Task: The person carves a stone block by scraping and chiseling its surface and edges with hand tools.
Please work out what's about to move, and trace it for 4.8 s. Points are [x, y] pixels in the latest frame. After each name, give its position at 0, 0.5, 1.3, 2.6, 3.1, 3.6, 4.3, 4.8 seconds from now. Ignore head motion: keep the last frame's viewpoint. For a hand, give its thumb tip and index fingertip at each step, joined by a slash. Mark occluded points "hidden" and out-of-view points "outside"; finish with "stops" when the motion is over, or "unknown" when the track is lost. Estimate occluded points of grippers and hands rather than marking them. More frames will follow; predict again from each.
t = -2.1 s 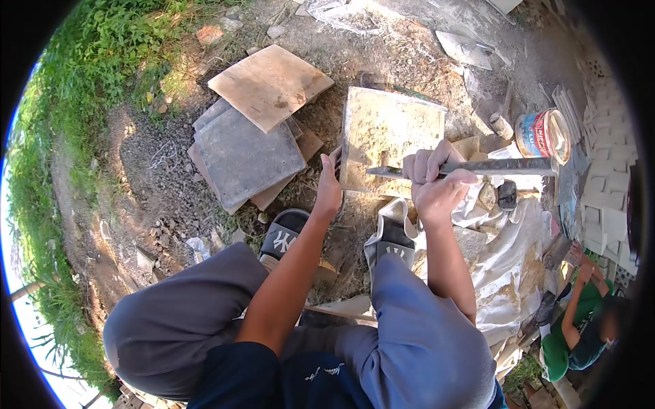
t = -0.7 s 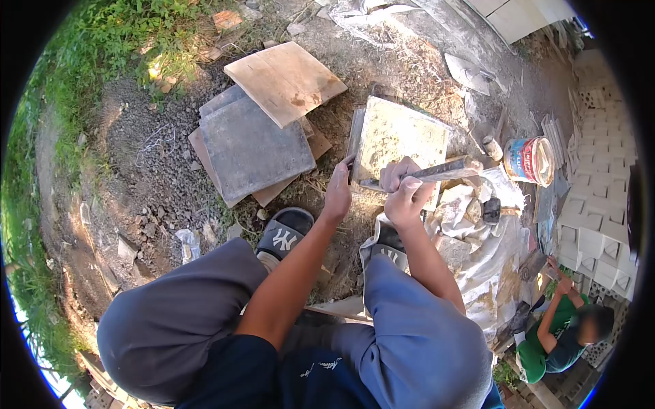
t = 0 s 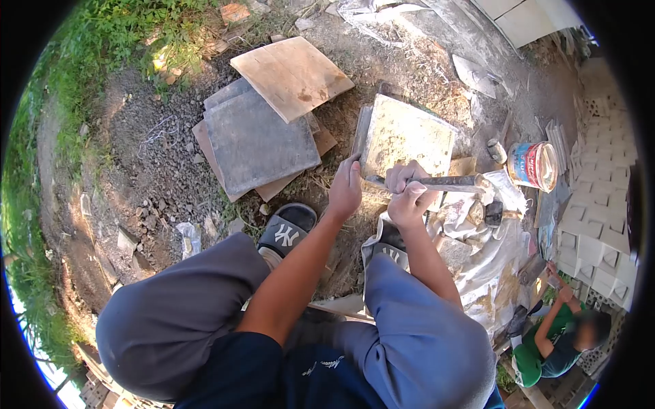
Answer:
long flat metal chisel: [425, 184] [438, 201] [424, 192] [444, 201] [437, 170] [457, 196] [463, 144] [366, 128]
left hand: [354, 162]/[359, 154] [353, 163]/[356, 155] [355, 164]/[359, 155] [353, 165]/[359, 157] [354, 164]/[359, 155] [354, 164]/[359, 156] [380, 136]/[382, 127] [398, 118]/[386, 147]
right hand: [417, 184]/[401, 189] [442, 212]/[412, 203] [421, 199]/[402, 196] [458, 215]/[422, 200] [434, 184]/[411, 190] [476, 209]/[436, 194] [473, 154]/[438, 147] [446, 144]/[446, 133]

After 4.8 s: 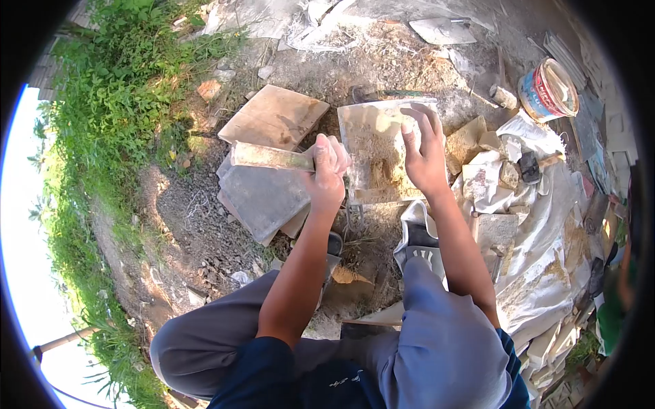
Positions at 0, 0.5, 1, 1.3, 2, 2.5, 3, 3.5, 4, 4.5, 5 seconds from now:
long flat metal chisel: [295, 162] [316, 170] [324, 191] [319, 191] [318, 198] [326, 197] [324, 208] [309, 210] [310, 174] [319, 188] [344, 187]
left hand: [318, 137]/[326, 166] [337, 138]/[341, 171] [331, 154]/[343, 184] [326, 159]/[338, 186] [340, 157]/[343, 186] [344, 159]/[348, 188] [339, 170]/[342, 195] [322, 167]/[332, 196] [256, 204]/[322, 174] [246, 227]/[324, 193] [325, 215]/[354, 186]
right hand: [398, 128]/[398, 116] [410, 142]/[414, 135] stops

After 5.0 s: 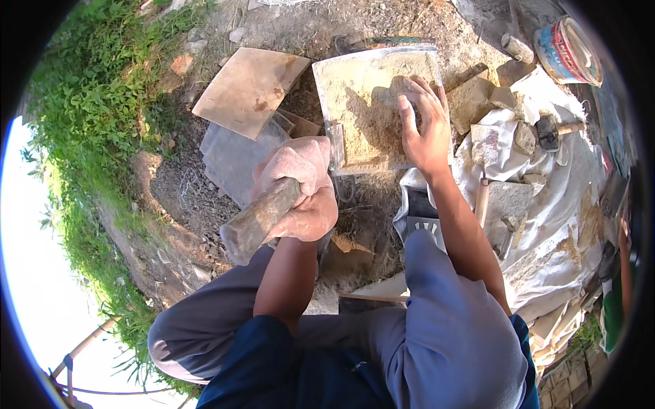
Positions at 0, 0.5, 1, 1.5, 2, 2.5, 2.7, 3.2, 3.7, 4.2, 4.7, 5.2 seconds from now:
long flat metal chisel: [287, 191] [287, 228] [300, 216] [298, 203] [284, 221] [284, 189] [285, 175] [252, 150] [347, 110] [370, 96] [374, 117] [376, 85]
left hand: [254, 242]/[308, 180] [252, 311]/[303, 250] [264, 291]/[317, 217] [241, 266]/[305, 195] [234, 291]/[303, 213] [229, 255]/[302, 181] [233, 230]/[300, 163] [197, 186]/[273, 146] [336, 146]/[335, 129] [286, 131]/[314, 124] [296, 140]/[317, 139] [311, 131]/[326, 136]

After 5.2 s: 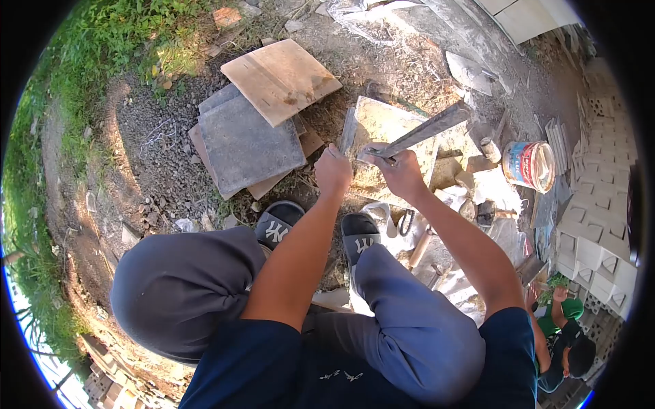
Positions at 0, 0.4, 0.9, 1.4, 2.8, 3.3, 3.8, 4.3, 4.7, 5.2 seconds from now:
long flat metal chisel: [407, 140] [429, 158] [412, 156] [407, 167] [429, 152] [436, 184] [450, 172] [435, 179] [423, 177] [429, 173]
right hand: [371, 158]/[373, 152] [371, 158]/[369, 149] [371, 159]/[366, 150] [361, 164]/[357, 155] [372, 155]/[373, 145] [403, 162]/[394, 156] [429, 144]/[411, 139] [417, 157]/[405, 159] [458, 177]/[435, 144] [486, 167]/[467, 201]

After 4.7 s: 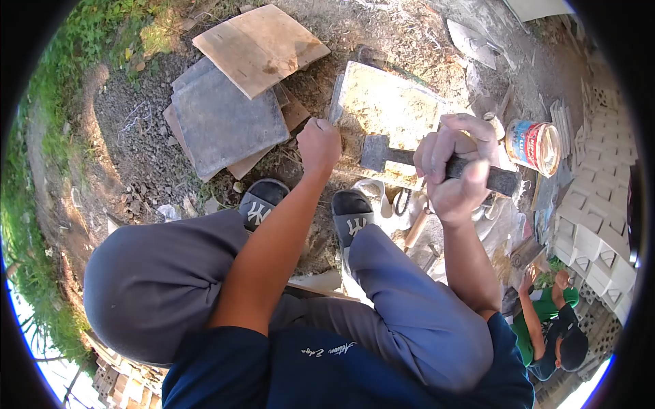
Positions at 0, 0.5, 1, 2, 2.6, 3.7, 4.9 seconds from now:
long flat metal chisel: [430, 164] [439, 160] [451, 164] [453, 173] [461, 167] [457, 163] [464, 121]
right hand: [477, 168]/[445, 120] [518, 162]/[487, 200] [530, 170]/[491, 204] [500, 169]/[466, 202] [517, 152]/[483, 195] [513, 153]/[481, 192] [515, 85]/[496, 142]

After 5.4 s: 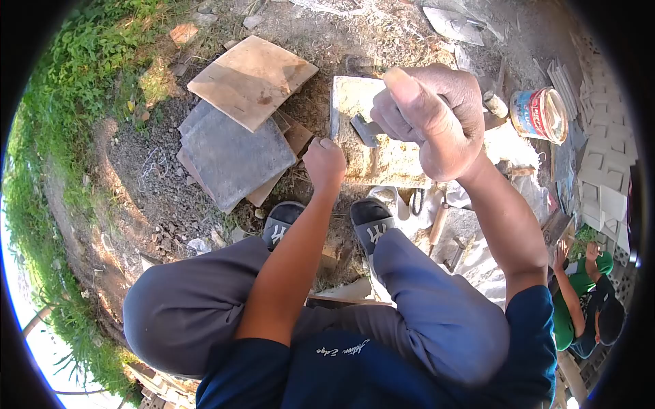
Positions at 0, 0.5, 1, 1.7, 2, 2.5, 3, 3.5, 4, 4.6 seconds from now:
long flat metal chisel: [397, 123] [389, 106] [400, 96] [421, 149] [429, 154] [469, 121] [450, 86] [416, 90] [422, 79] [421, 84]
right hand: [413, 65]/[433, 126] [397, 56]/[421, 109] [397, 30]/[372, 73] [453, 104]/[445, 160] [460, 110]/[449, 158] [505, 76]/[500, 117] [551, 70]/[473, 81] [487, 28]/[453, 67] [486, 22]/[461, 59] [490, 28]/[453, 75]

